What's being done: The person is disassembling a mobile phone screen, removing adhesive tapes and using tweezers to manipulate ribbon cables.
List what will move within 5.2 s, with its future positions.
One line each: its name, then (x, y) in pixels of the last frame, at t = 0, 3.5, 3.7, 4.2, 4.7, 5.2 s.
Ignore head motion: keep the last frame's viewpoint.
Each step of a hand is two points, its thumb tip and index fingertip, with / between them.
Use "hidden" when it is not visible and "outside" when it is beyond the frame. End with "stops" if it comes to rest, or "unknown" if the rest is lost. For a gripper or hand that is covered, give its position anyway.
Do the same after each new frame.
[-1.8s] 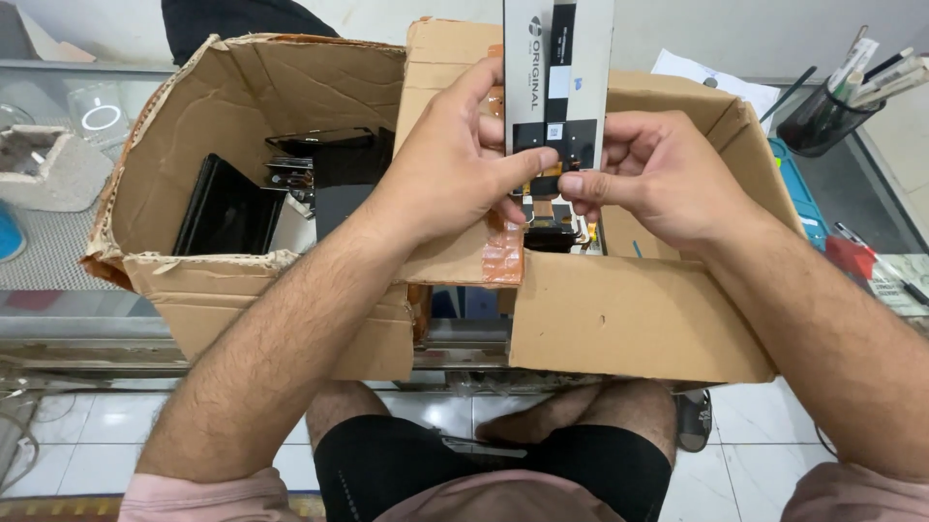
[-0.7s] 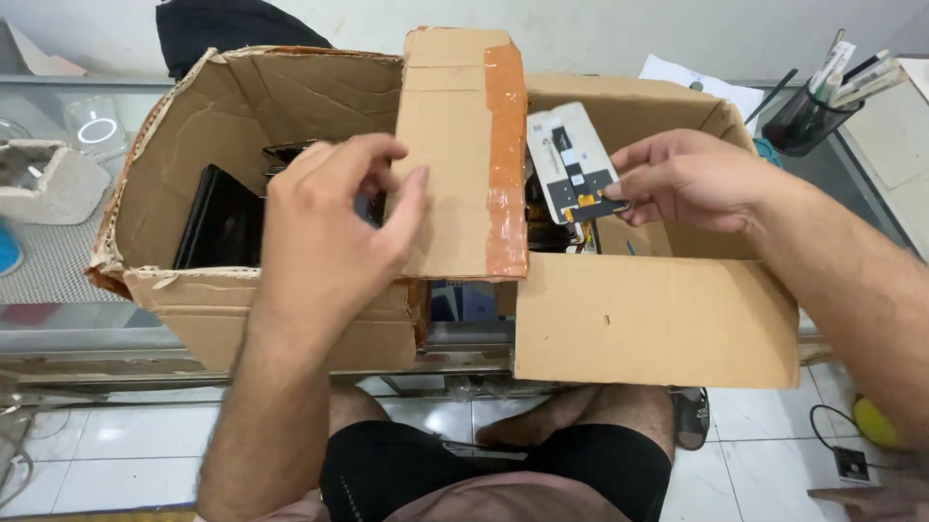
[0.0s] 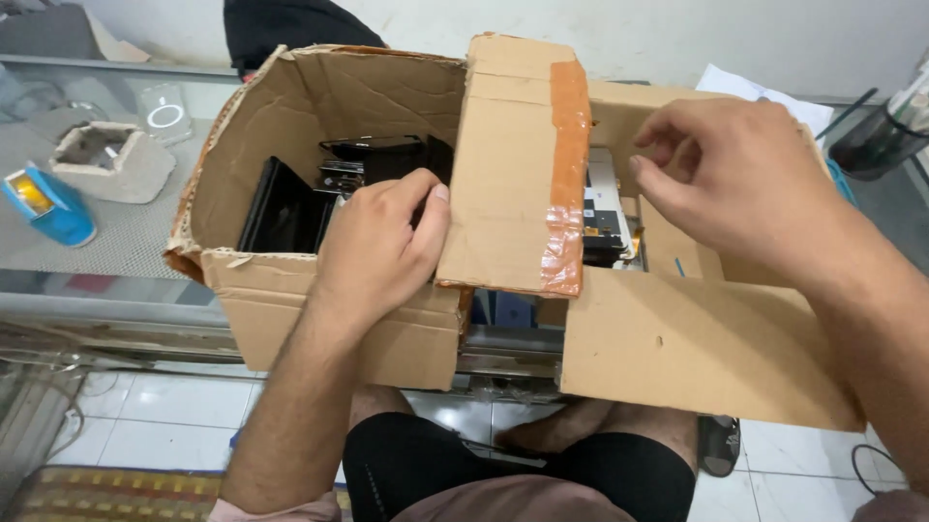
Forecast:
blue-backed phone screen: hidden (641, 171) (652, 168) (697, 82) (651, 121) (654, 140)
left hand: (436, 192)/(422, 219) (578, 102)/(565, 140) (626, 93)/(600, 122) (598, 118)/(614, 143) (636, 146)/(613, 146) (613, 135)/(621, 150)
right hand: (643, 166)/(640, 160) (587, 231)/(694, 121) (599, 231)/(654, 160) (746, 127)/(651, 100) (699, 180)/(638, 135) (658, 206)/(633, 149)

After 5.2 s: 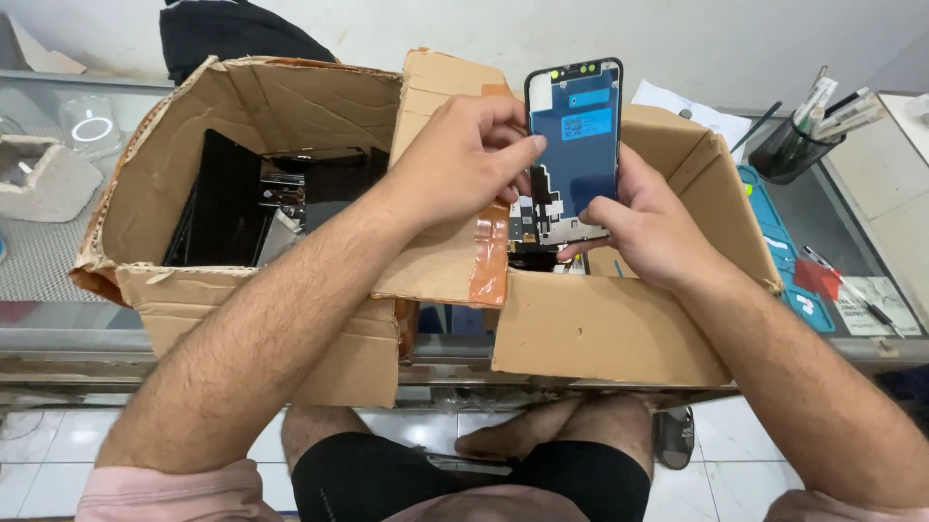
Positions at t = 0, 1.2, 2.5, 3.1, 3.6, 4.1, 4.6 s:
blue-backed phone screen: (575, 151) (559, 139) (575, 145) (583, 160) (580, 162) (581, 158) (585, 140)
left hand: (537, 147)/(545, 160) (523, 120)/(537, 135) (548, 132)/(561, 132) (554, 147)/(550, 172) (554, 149)/(571, 156) (546, 145)/(543, 172) (570, 196)/(567, 137)
right hand: (584, 212)/(561, 160) (585, 189)/(611, 122) (583, 190)/(637, 106) (577, 189)/(637, 108) (575, 187)/(637, 105) (579, 190)/(608, 128) (608, 168)/(632, 117)

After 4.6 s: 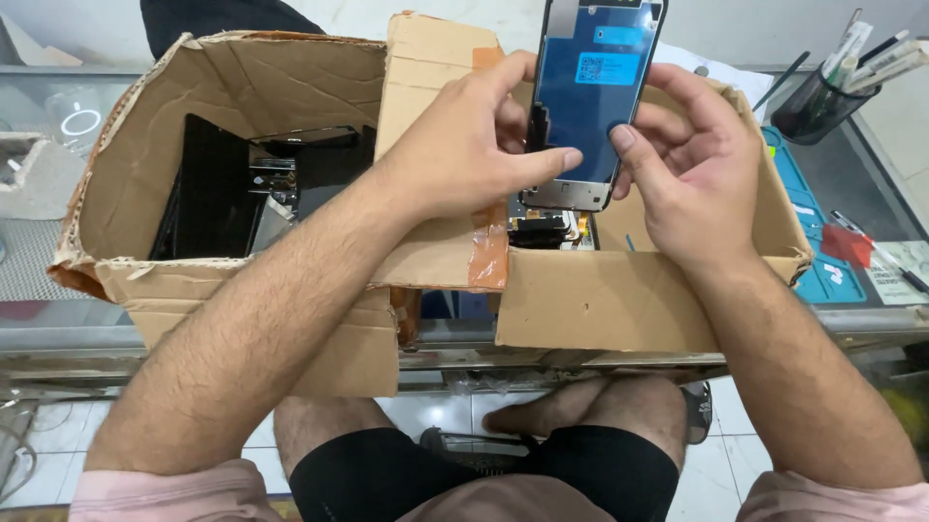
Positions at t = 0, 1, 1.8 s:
left hand: (573, 160)/(568, 94) (535, 142)/(571, 95) (532, 157)/(561, 103)
right hand: (615, 127)/(642, 67) (618, 133)/(654, 66) (598, 81)/(647, 19)

